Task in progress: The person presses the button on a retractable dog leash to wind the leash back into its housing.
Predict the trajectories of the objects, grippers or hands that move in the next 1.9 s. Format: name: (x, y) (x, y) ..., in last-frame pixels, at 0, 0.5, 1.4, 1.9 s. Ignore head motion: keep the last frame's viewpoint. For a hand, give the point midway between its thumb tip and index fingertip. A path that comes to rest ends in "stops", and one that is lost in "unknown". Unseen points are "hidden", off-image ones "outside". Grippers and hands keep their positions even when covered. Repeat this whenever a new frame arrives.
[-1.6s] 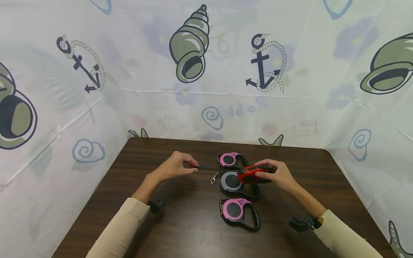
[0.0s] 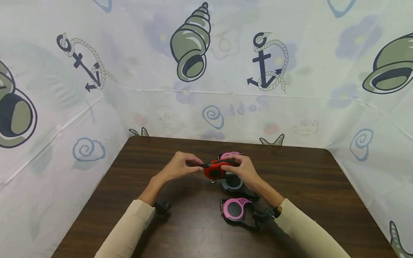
red retractable dog leash: (217, 170) (205, 172) (190, 176) (191, 175)
left hand: (197, 168) (186, 169) (174, 172) (175, 170)
right hand: (216, 163) (204, 164) (190, 169) (192, 168)

